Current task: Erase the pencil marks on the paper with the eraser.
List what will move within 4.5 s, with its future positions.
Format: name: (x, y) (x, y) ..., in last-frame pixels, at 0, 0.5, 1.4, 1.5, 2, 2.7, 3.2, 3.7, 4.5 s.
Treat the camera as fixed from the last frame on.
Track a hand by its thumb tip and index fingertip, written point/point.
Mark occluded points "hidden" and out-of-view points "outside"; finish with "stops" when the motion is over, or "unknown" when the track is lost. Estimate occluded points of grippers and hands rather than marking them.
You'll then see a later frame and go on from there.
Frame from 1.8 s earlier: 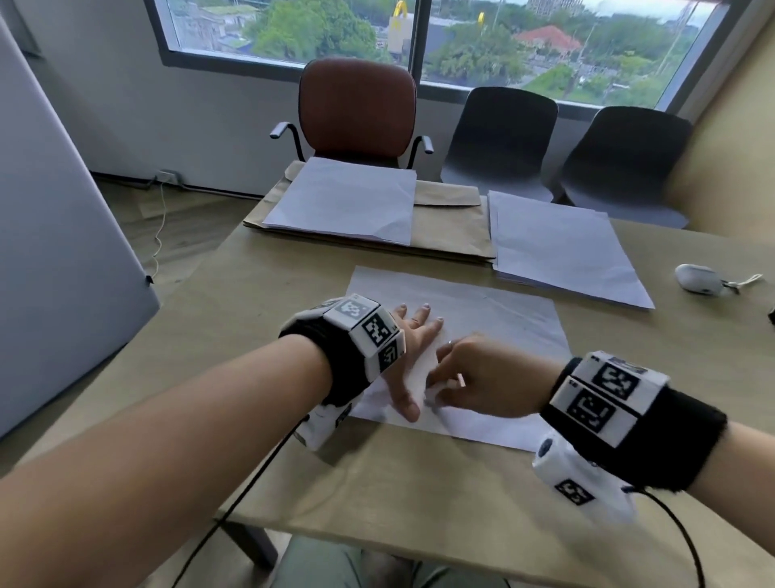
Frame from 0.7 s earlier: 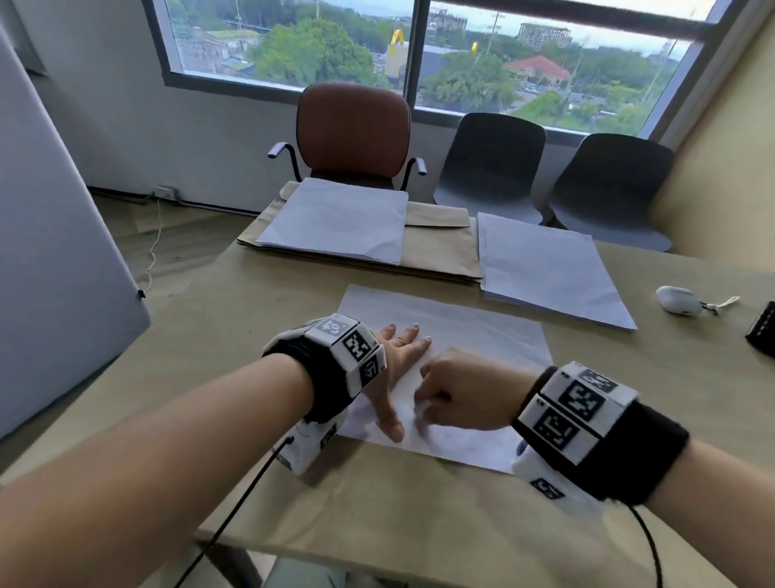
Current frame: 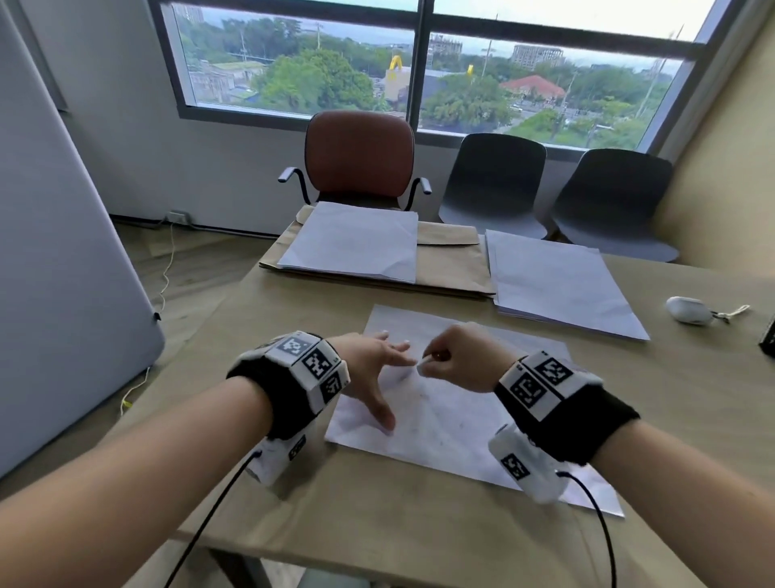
small white eraser: (423, 365) (423, 405) (535, 354) (532, 357) (539, 354) (549, 356) (547, 357) (532, 355) (359, 393)
left hand: (395, 425)/(420, 355) (391, 435)/(418, 351) (381, 425)/(346, 351) (416, 435)/(400, 362) (404, 399)/(374, 333) (483, 417)/(474, 366) (410, 391)/(404, 342) (349, 411)/(371, 346) (345, 436)/(369, 337)
right hand: (418, 364)/(420, 364) (418, 400)/(431, 409) (530, 345)/(533, 362) (529, 345)/(532, 362) (532, 345)/(538, 362) (556, 364)/(550, 367) (552, 358)/(547, 365) (521, 341)/(527, 361) (356, 388)/(370, 402)

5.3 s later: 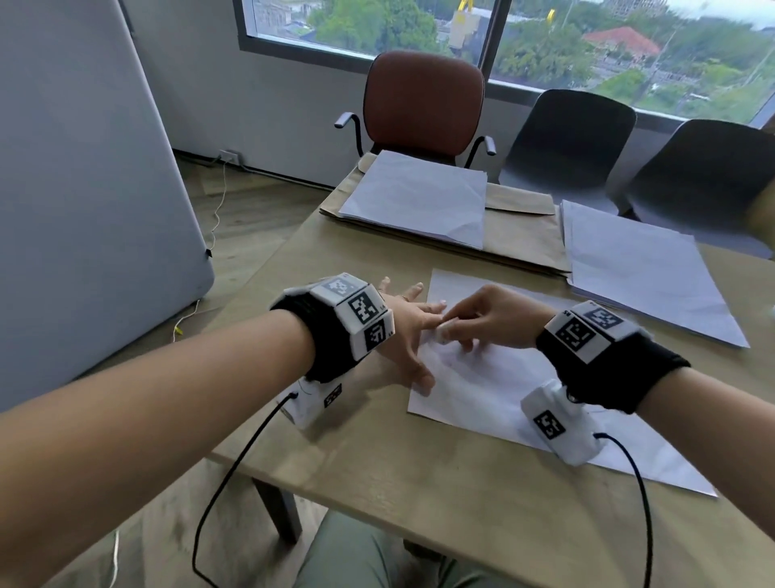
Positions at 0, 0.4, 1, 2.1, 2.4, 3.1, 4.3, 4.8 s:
small white eraser: (441, 333) (431, 367) (431, 368) (441, 378) (439, 375) (452, 377) (450, 362) (451, 397)
left hand: (435, 387)/(459, 313) (433, 402)/(451, 303) stops
right hand: (432, 334)/(433, 341) (429, 365)/(439, 380) (429, 365)/(445, 385) (431, 374)/(461, 393) (431, 370)/(452, 387) (440, 374)/(454, 385) (436, 359)/(446, 362) (447, 385)/(429, 383)

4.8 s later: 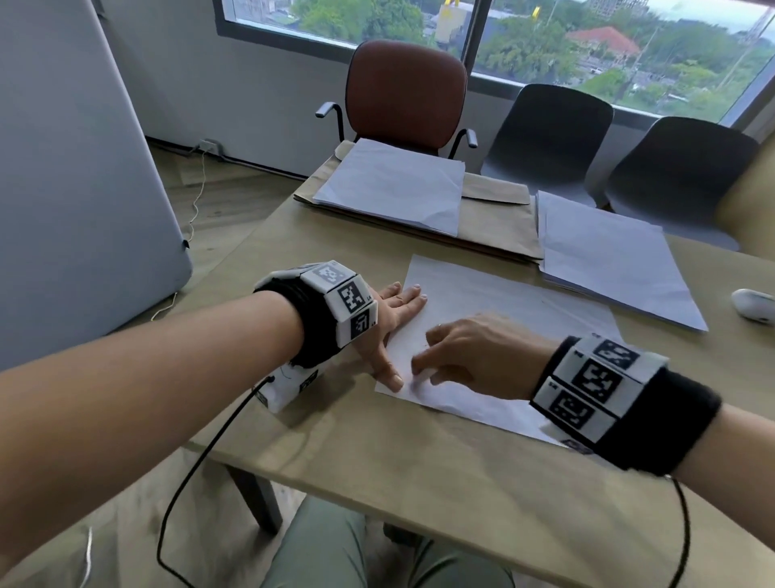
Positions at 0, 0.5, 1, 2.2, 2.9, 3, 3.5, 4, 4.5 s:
small white eraser: (420, 378) (451, 389) (466, 382) (426, 354) (429, 366) (435, 336) (423, 365) (442, 396) (579, 333)
left hand: (398, 386)/(422, 290) (397, 386)/(423, 291) (400, 387)/(425, 291) (400, 402)/(440, 301) (400, 401)/(438, 302) (401, 400)/(439, 301) (401, 400)/(438, 302) (399, 400)/(439, 304) (459, 409)/(493, 358)
right hand: (416, 367)/(399, 366) (446, 384)/(429, 386) (455, 381)/(446, 381) (417, 349)/(421, 352) (416, 357)/(427, 365) (427, 331)/(429, 337) (417, 353)/(421, 363) (431, 386)/(449, 405) (585, 321)/(575, 340)

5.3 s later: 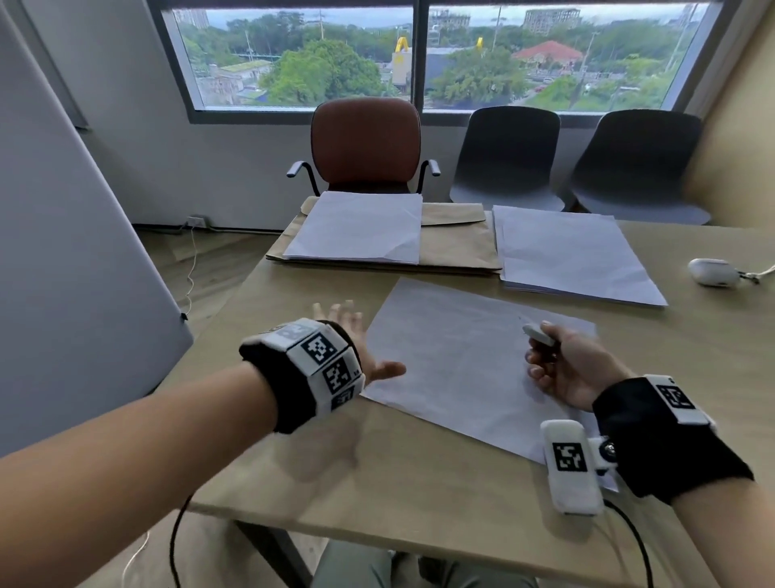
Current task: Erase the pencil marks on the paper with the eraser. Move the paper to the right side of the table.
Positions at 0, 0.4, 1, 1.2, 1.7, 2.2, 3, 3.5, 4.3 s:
white paper sheet with faint pencil marks: (475, 364) (475, 364) (478, 361) (478, 362) (485, 358) (480, 349) (489, 258) (462, 253) (407, 219)
small white eraser: (538, 336) (546, 338) (541, 339) (537, 339) (532, 348) (593, 323) (662, 286) (660, 297) hidden
left hand: (400, 370)/(364, 314) (416, 343)/(387, 330) (408, 312)/(375, 292) (417, 313)/(388, 305) (428, 313)/(393, 297) (396, 295)/(398, 283) (364, 242)/(374, 221) (352, 263)/(367, 258) (326, 262)/(340, 246)
right hand: (541, 325)/(532, 344) (549, 327)/(547, 343) (541, 327)/(536, 342) (536, 327)/(530, 341) (539, 338)/(517, 342) (558, 306)/(580, 329) (648, 281)/(621, 270) (636, 298)/(606, 293) (630, 319)/(623, 319)

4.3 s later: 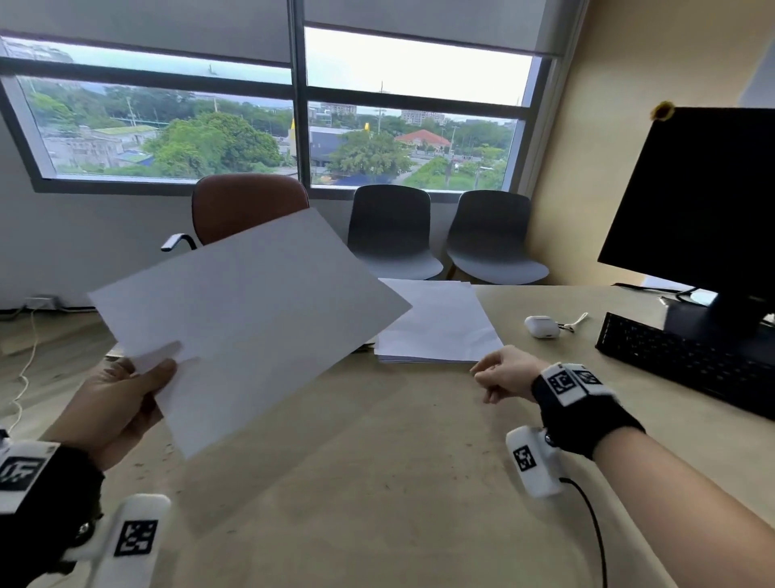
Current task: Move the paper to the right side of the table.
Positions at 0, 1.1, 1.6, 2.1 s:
white paper sheet with faint pencil marks: (248, 321) (383, 298) hidden hidden
left hand: (172, 364)/(187, 347) (237, 343)/(240, 332) unknown
right hand: (481, 381)/(475, 383) (470, 250)/(467, 263) unknown

